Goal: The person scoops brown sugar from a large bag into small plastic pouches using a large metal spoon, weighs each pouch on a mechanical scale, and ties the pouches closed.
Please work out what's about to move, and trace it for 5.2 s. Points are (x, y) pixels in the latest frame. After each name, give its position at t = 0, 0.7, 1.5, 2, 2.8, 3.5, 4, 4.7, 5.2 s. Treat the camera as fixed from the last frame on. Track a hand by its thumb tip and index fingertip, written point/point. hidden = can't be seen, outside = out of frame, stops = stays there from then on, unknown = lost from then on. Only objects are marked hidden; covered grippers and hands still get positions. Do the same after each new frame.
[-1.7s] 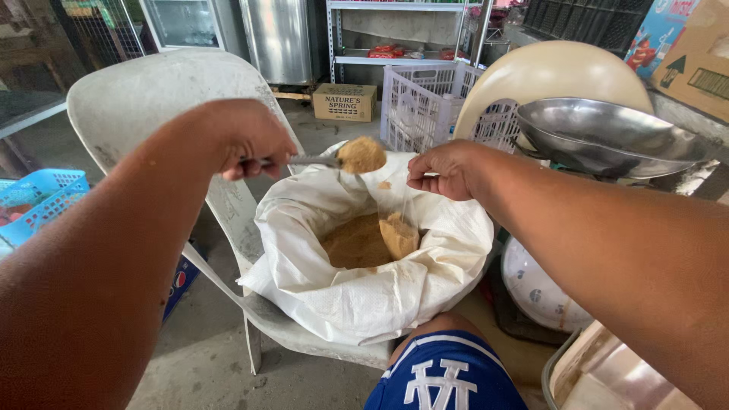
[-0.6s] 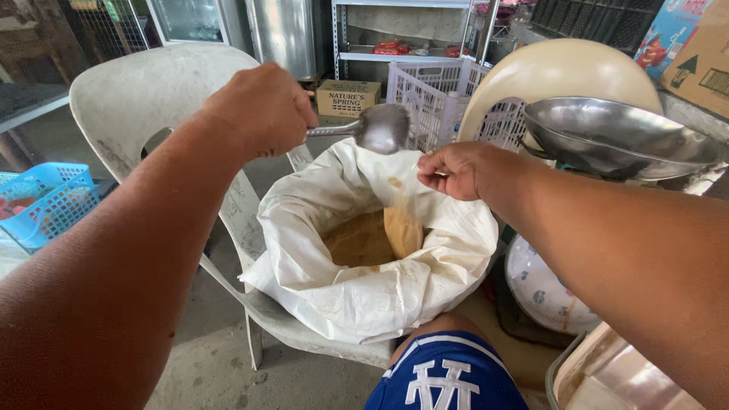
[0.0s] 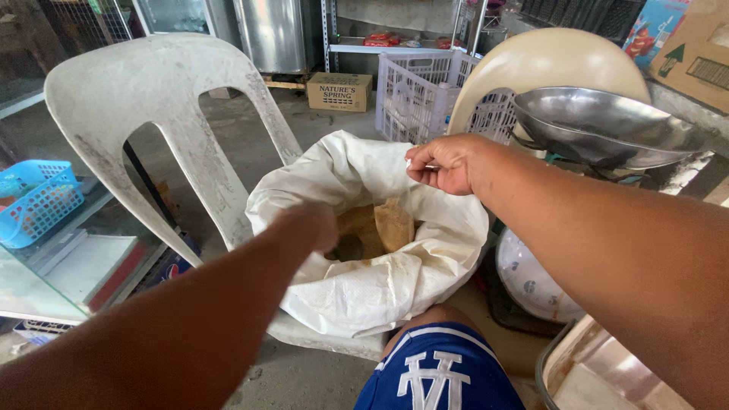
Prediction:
large metal spoon: (330, 243) (310, 146) (321, 240) (318, 251) stops
clear plastic pouch of brown sugar: (394, 216) (392, 216) (395, 217) (389, 213) (368, 213) (426, 109) (553, 20) (584, 116) (582, 126)
left hand: (322, 233)/(317, 243) (271, 154)/(288, 144) (303, 224)/(291, 225) (382, 169)/(380, 170) (372, 182)/(365, 181) (434, 3)/(432, 15) outside (565, 77)/(559, 80) (533, 96)/(536, 81)
right hand: (411, 164)/(407, 155) (408, 162)/(407, 157) (413, 164)/(410, 154) (416, 167)/(410, 154) (423, 148)/(422, 157) (428, 173)/(427, 143) (585, 64)/(575, 37) (618, 119)/(616, 113) (633, 144)/(618, 95)

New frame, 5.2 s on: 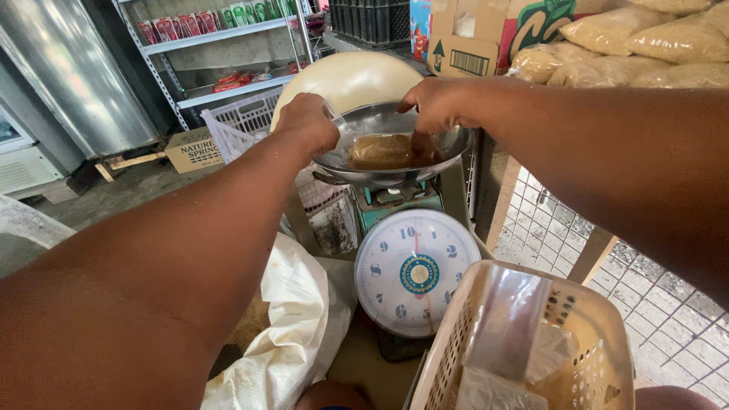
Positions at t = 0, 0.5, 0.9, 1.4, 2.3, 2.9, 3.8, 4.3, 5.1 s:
clear plastic pouch of brown sugar: (382, 150) (383, 151) (374, 104) (425, 171) (488, 386) (482, 385) (492, 377) (492, 368) (490, 339)
left hand: (324, 139)/(325, 121) (339, 135)/(338, 131) (322, 61)/(318, 57) (407, 69)/(412, 71) (478, 309)/(473, 316) (461, 287)/(462, 312) (486, 318)/(481, 321) (510, 335)/(503, 299) (576, 229)/(559, 220)
right hand: (424, 155)/(403, 112) (424, 144)/(405, 136) (417, 128)/(406, 98) (462, 239)/(447, 215) (502, 305)/(495, 291) (496, 320)/(498, 317) (523, 289)/(526, 288) (515, 278)/(519, 278) (531, 274)/(478, 273)

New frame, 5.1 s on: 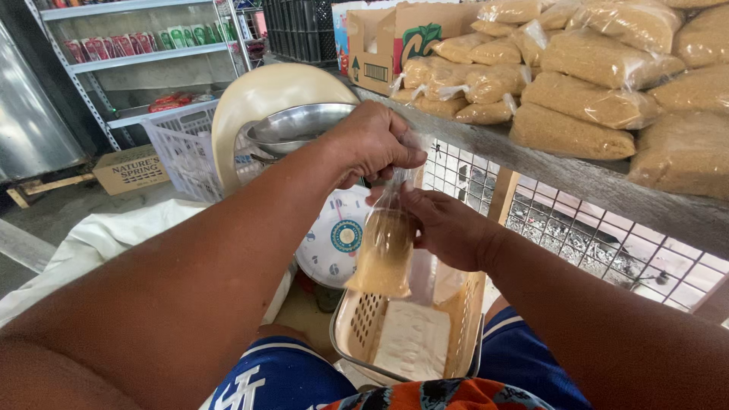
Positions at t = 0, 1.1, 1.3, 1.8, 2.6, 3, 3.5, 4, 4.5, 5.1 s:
clear plastic pouch of brown sugar: (385, 245) (418, 251) (420, 253) (406, 253) (412, 267) (417, 276) (412, 269) (404, 258) (392, 213) (437, 184)
left hand: (427, 157)/(420, 155) (350, 143)/(349, 149) (391, 203)/(414, 149) (362, 159)/(356, 190) (375, 215)/(368, 220) (363, 193)/(361, 221) (369, 217)/(375, 204) (359, 210)/(366, 225) (362, 197)/(383, 196) (391, 120)/(388, 129)
right hand: (404, 191)/(378, 206) (395, 192)/(403, 215) (395, 189)/(396, 210) (386, 192)/(391, 219) (379, 219)/(380, 235) (385, 232)/(386, 245) (388, 223)/(384, 239) (386, 221)/(398, 222) (388, 180)/(388, 176) (412, 118)/(400, 106)

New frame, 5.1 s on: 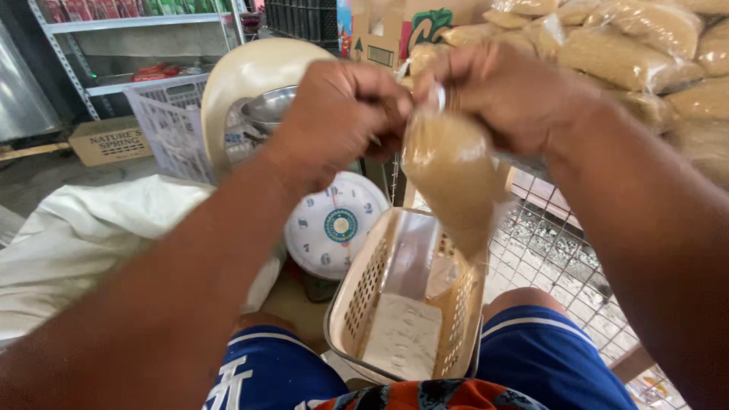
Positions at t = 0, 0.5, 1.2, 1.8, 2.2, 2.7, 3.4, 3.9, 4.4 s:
clear plastic pouch of brown sugar: (453, 177) (403, 266) (397, 293) (399, 298) (394, 299) (392, 305) (391, 305) (393, 270) (408, 257)
left hand: (411, 105)/(406, 114) (402, 215)/(405, 208) (396, 254)/(392, 251) (395, 270)/(388, 269) (391, 270)/(394, 267) (393, 266)/(389, 263) (396, 265)/(385, 266) (383, 221)/(386, 225) (385, 168)/(383, 174)
right hand: (432, 105)/(421, 91) (408, 210)/(397, 215) (405, 253)/(400, 250) (405, 262)/(401, 260) (398, 265)/(396, 266) (399, 262)/(394, 268) (397, 272)/(398, 277) (398, 222)/(391, 226) (388, 184)/(384, 189)

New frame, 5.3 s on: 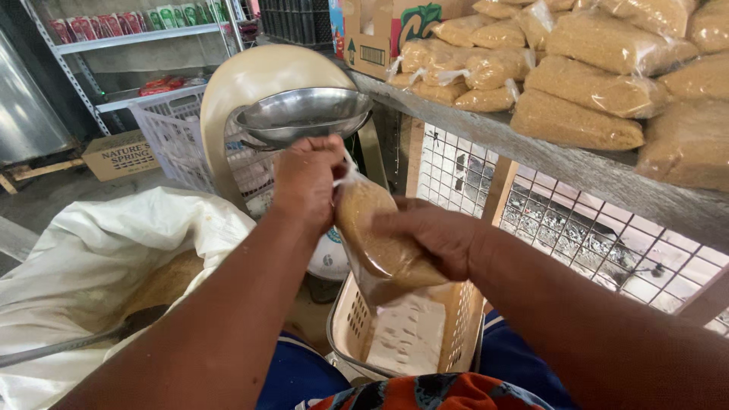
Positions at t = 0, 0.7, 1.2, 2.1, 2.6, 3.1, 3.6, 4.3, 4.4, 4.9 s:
clear plastic pouch of brown sugar: (382, 239) (381, 244) (393, 218) (385, 241) (392, 204) (362, 157) (383, 196) (401, 214) (395, 198) (434, 135)
left hand: (344, 139)/(341, 145) (339, 175)/(332, 181) (332, 169)/(374, 212) (378, 202)/(385, 216) (354, 197)/(365, 221) (331, 139)/(336, 155) (370, 171)/(367, 183) (397, 194)/(398, 217) (392, 177)/(396, 198) (434, 146)/(441, 147)
right hand: (367, 209)/(358, 221) (364, 225)/(358, 238) (401, 179)/(370, 199) (385, 193)/(391, 210) (389, 206)/(385, 223) (437, 164)/(405, 223) (428, 168)/(405, 229) (405, 166)/(404, 187) (412, 164)/(406, 193) (457, 143)/(450, 143)

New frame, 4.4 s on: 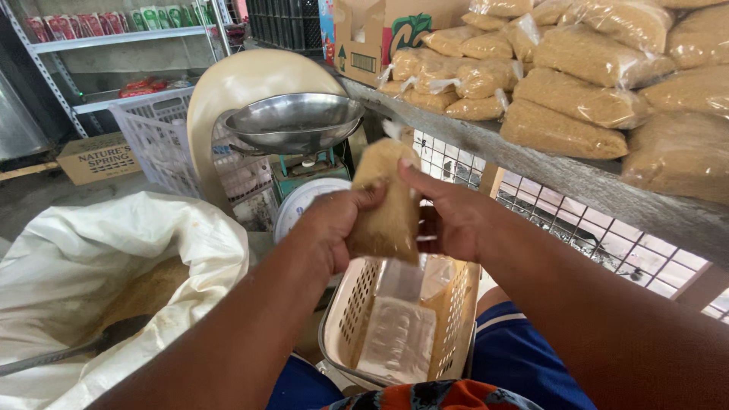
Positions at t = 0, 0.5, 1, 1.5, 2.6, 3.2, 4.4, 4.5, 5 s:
clear plastic pouch of brown sugar: (386, 202) (424, 140) (569, 21) outside outside hidden hidden hidden hidden
left hand: (383, 181)/(387, 202) (425, 150)/(431, 151) (568, 33)/(561, 38) outside (466, 7)/(477, 19) (444, 57)/(454, 63) (439, 86)/(447, 91) (437, 88)/(447, 91) (436, 91)/(446, 97)
right hand: (403, 168)/(397, 196) (447, 148)/(440, 148) (604, 40)/(589, 26) outside outside (532, 17)/(545, 21) outside/(587, 14) outside/(574, 18) (541, 17)/(551, 10)

